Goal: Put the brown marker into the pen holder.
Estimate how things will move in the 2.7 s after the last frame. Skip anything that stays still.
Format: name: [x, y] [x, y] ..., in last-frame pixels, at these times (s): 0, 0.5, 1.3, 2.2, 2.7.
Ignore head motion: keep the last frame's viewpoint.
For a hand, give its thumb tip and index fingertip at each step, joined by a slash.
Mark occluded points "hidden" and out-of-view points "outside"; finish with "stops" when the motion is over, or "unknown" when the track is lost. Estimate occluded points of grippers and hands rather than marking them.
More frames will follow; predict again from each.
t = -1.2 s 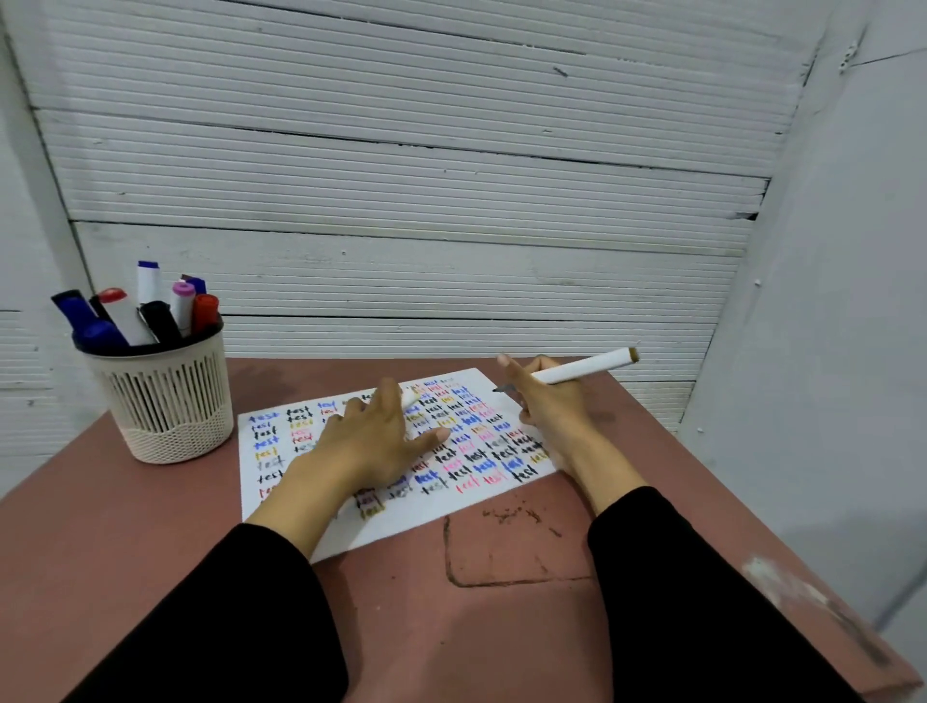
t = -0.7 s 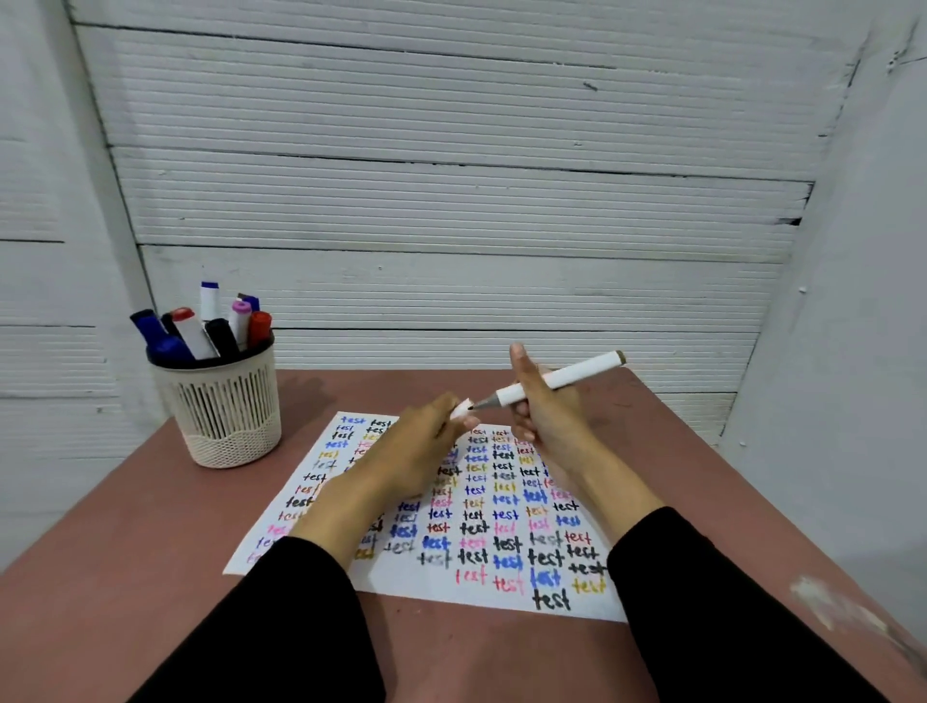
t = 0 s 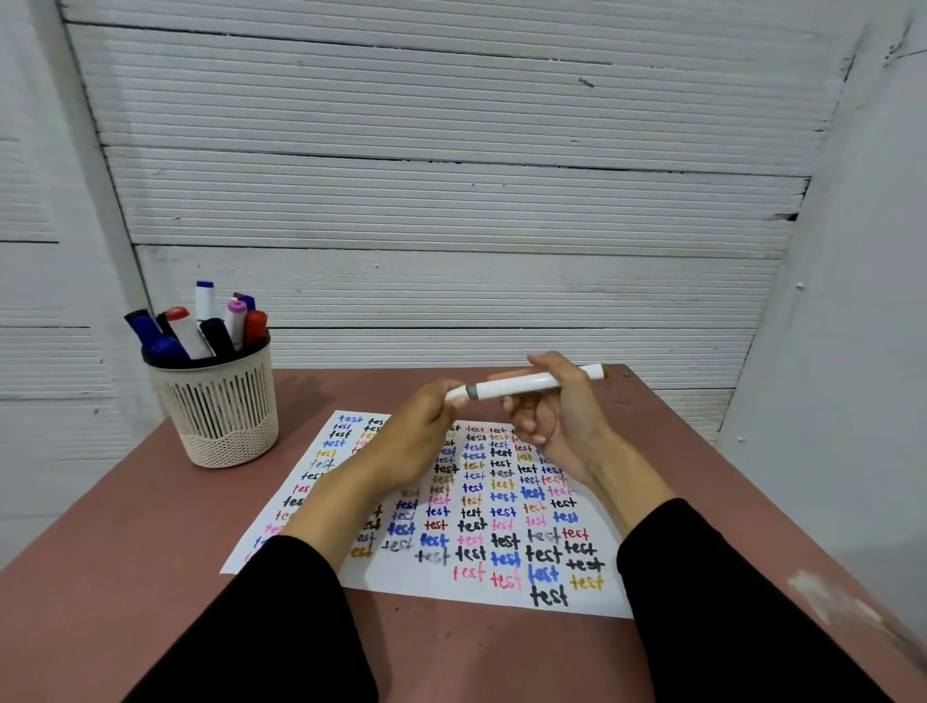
white marker with brown end: [533, 383] [527, 377] [464, 357] [149, 288] [187, 319]
white marker cap: [456, 394] [453, 381] [408, 324] [121, 237] hidden
left hand: [468, 392]/[478, 398] [456, 359]/[451, 383] [410, 308]/[412, 315] [133, 209]/[126, 189] [177, 283]/[186, 298]
right hand: [522, 356]/[490, 382] [513, 364]/[539, 370] [481, 390]/[486, 385] [365, 428]/[360, 432] [365, 434]/[359, 433]

